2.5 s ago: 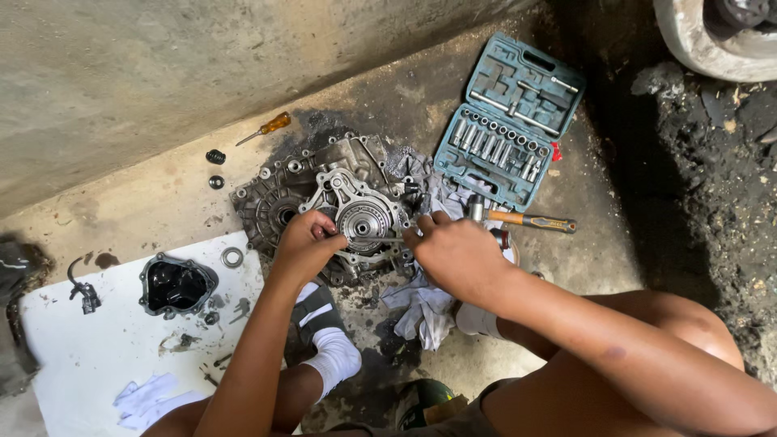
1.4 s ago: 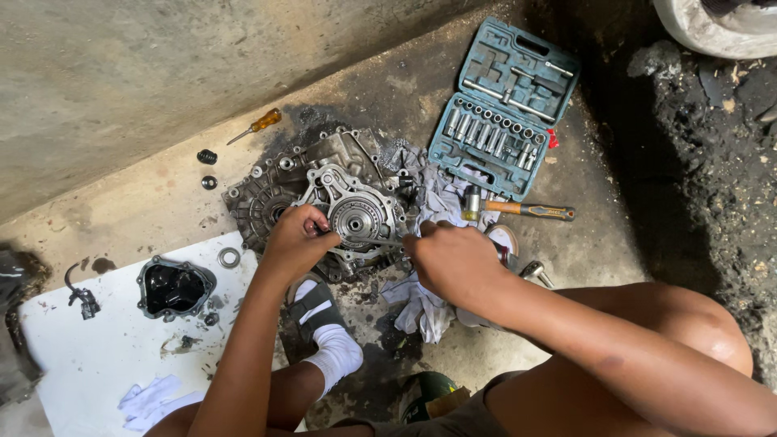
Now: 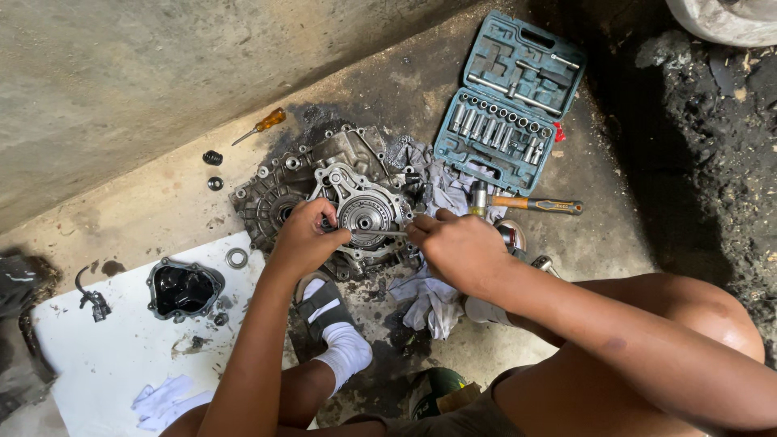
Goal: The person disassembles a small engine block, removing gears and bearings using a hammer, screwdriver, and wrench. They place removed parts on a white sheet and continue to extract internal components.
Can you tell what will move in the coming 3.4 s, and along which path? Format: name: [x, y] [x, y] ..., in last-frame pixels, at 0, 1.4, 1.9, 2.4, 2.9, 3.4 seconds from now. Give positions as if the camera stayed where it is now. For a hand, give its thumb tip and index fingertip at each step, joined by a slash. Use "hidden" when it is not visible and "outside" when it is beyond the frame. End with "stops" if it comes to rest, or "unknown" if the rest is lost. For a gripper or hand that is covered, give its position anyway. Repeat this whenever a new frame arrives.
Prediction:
long screwdriver with red and black handle: [401, 234] [405, 247] [408, 248] [404, 251] [422, 251] [443, 248]
left hand: [346, 237]/[331, 223] [346, 233]/[327, 221] [335, 249]/[346, 235] [320, 246]/[345, 234] [326, 247]/[345, 246] [310, 237]/[325, 231]
right hand: [436, 249]/[413, 227] [419, 257]/[410, 253] [416, 255]/[405, 254] [410, 259]/[403, 258] [428, 261]/[425, 261] [450, 261]/[448, 257]

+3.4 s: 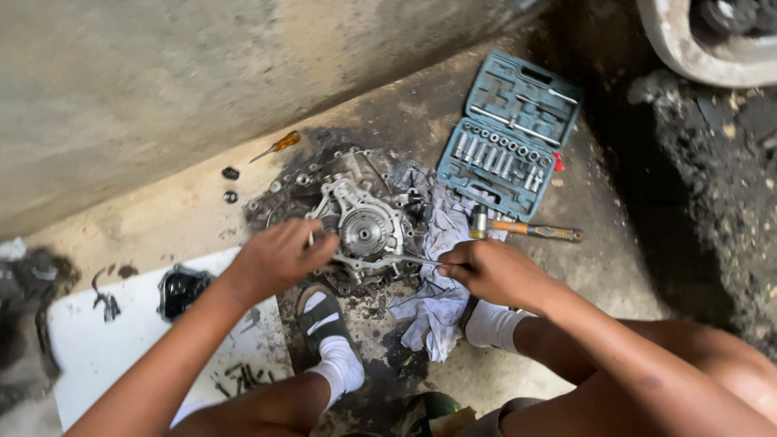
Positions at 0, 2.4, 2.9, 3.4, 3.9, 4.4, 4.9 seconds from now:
long screwdriver with red and black handle: [438, 263] [548, 280] [540, 278] [532, 277] [506, 239] [469, 195] [405, 209]
left hand: [312, 246]/[327, 240] [262, 270]/[251, 265] [264, 270]/[246, 264] [234, 285]/[214, 284] [239, 271]/[212, 267] [352, 243]/[344, 238] [350, 219]/[349, 217]
right hand: [444, 276]/[443, 273] [557, 274]/[566, 272] unknown

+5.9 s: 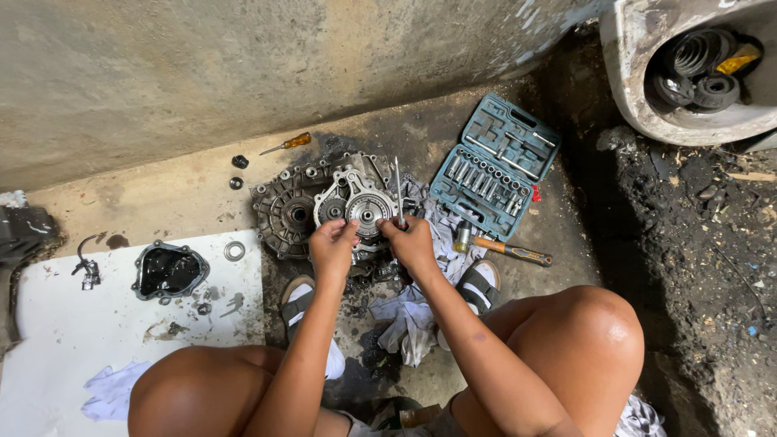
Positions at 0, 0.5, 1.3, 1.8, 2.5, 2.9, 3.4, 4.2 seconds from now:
left hand: [358, 215]/[352, 216] [347, 210]/[369, 201] [351, 214]/[365, 211] [354, 206]/[352, 207] [368, 234]/[369, 220] [370, 234]/[370, 226] [371, 230]/[368, 225] [366, 226]/[358, 230]

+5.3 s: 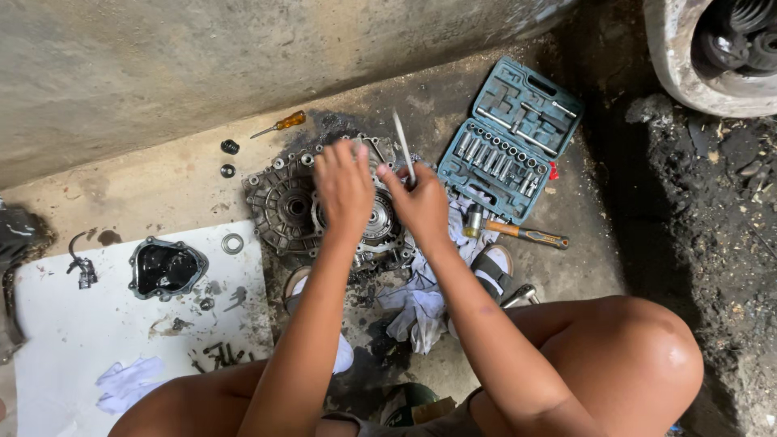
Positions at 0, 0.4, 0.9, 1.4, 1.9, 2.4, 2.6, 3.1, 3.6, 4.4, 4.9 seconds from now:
long screwdriver with red and black handle: [410, 172] [395, 182] [426, 191] [407, 217] [398, 213] [394, 212] [397, 214] stops
left hand: [356, 137]/[346, 142] [368, 141]/[358, 144] [369, 185]/[361, 182] [379, 221]/[373, 221] [377, 219]/[365, 219] [377, 221]/[361, 215] [379, 222]/[361, 215] [380, 227]/[365, 215] stops
right hand: [380, 177]/[404, 189] [377, 183]/[401, 193] [404, 189]/[411, 204] [392, 216]/[394, 224] [383, 217]/[378, 220] [380, 217]/[375, 217] [381, 219]/[376, 217] [386, 216]/[383, 224] stops

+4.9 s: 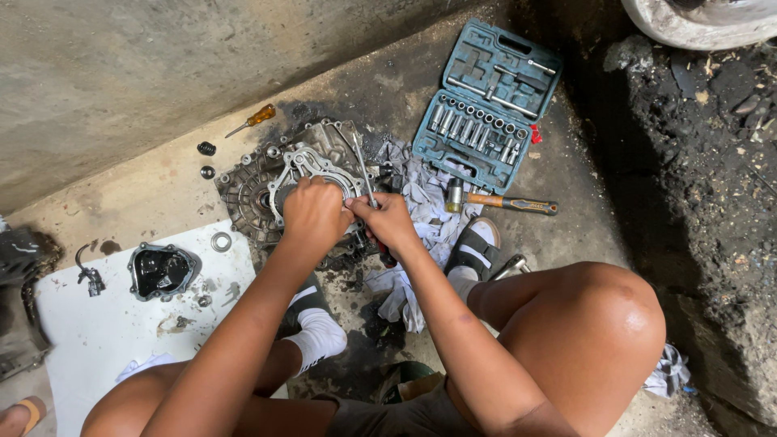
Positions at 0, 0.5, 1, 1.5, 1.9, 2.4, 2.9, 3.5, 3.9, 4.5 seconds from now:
long screwdriver with red and black handle: [371, 198] [369, 196] [396, 195] [390, 206] [388, 203] [390, 190] stops
left hand: [346, 215]/[330, 205] [345, 216]/[328, 204] [301, 216]/[297, 213] [322, 218]/[311, 202] [331, 215]/[327, 221] [334, 210]/[330, 216] [332, 208]/[332, 214] [328, 208]/[333, 215] [328, 208]/[331, 214] [341, 218]/[344, 206]
right hand: [350, 202]/[350, 210] [349, 204]/[349, 211] [377, 199]/[376, 202] [371, 207]/[365, 206] [363, 204]/[363, 209] [363, 193]/[369, 201] [364, 192]/[366, 197] [364, 194]/[368, 198] [367, 193]/[371, 201] [362, 195]/[361, 201]

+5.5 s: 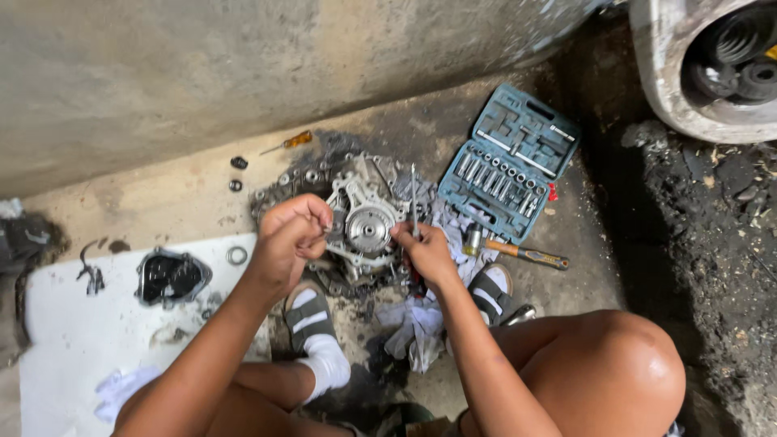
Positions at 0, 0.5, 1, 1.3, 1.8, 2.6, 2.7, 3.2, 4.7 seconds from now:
long screwdriver with red and black handle: [415, 227] [416, 226] [411, 226] [411, 228] [414, 227] [428, 225] [433, 228] [478, 217] [480, 215]
small metal gear key: [328, 228] hidden hidden hidden [309, 208] [140, 260] [165, 264] [233, 275] [243, 285]
left hand: [318, 228]/[326, 227] [353, 234]/[345, 224] [355, 241]/[351, 227] [358, 239]/[349, 237] [301, 204]/[309, 206] [146, 270]/[153, 294] [185, 292]/[189, 301] [239, 266]/[239, 266] [247, 270]/[246, 278]
right hand: [394, 231]/[392, 234] [395, 227]/[393, 232] [390, 229]/[387, 235] [389, 229]/[387, 236] [393, 229]/[392, 232] [408, 226]/[407, 242] [415, 228]/[415, 243] [460, 219]/[457, 230] [466, 219]/[463, 224]

